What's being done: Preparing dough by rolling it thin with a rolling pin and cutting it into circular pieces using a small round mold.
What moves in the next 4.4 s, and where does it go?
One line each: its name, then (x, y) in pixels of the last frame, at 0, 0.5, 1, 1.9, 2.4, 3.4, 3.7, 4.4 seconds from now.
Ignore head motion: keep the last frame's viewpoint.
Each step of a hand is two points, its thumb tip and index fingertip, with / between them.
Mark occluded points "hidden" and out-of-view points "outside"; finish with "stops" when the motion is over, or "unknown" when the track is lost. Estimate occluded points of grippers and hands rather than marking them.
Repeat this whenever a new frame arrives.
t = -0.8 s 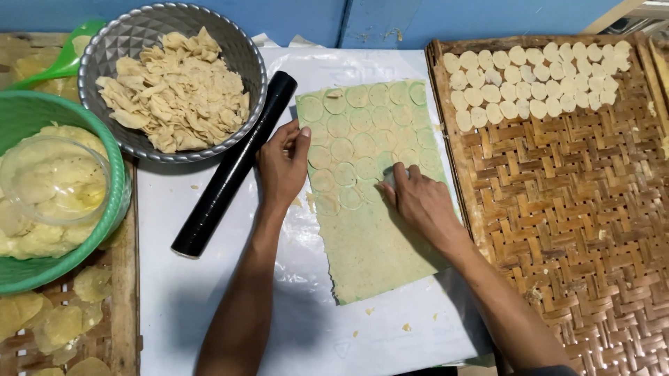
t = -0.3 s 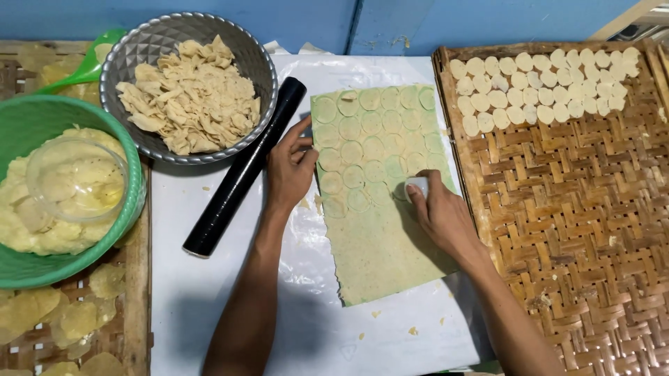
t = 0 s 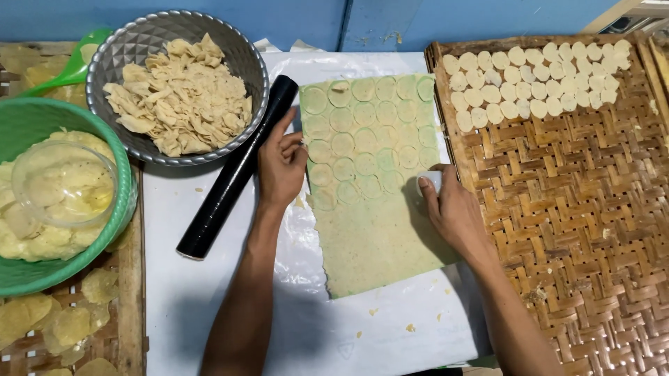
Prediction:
small round white mold: (430, 183) (404, 171) (399, 170) (424, 169) (421, 168) (313, 217) (309, 216) (316, 216)
green sheet with thin rolled dough: (378, 184) (363, 178) stops
left hand: (301, 152)/(292, 110) (290, 143)/(286, 115) (291, 144)/(288, 115) (291, 141)/(286, 113) (293, 142)/(289, 113) (287, 144)/(291, 117) stops
right hand: (424, 181)/(435, 176) (395, 181)/(407, 163) (392, 176)/(406, 169) (418, 178)/(430, 157) (415, 172)/(428, 166) (305, 228)/(317, 202) (301, 224)/(316, 204) (308, 226)/(319, 208)

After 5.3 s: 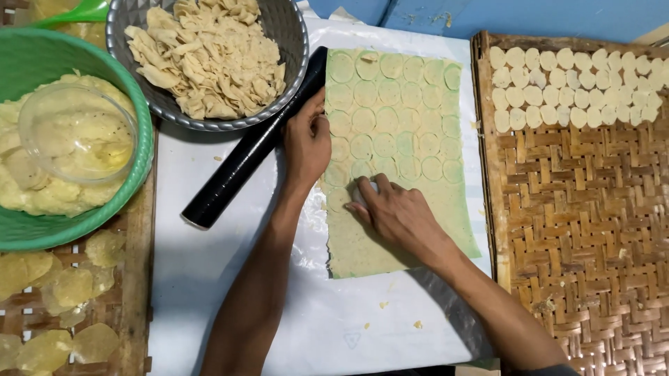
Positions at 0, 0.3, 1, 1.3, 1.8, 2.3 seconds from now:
small round white mold: (358, 193) (360, 189) (389, 192) (386, 188) (389, 189) (417, 193)
right hand: (354, 202)/(364, 185) (350, 197)/(365, 180) (382, 198)/(396, 183) (378, 194)/(394, 184) (381, 194)/(395, 182) (406, 198)/(427, 182)

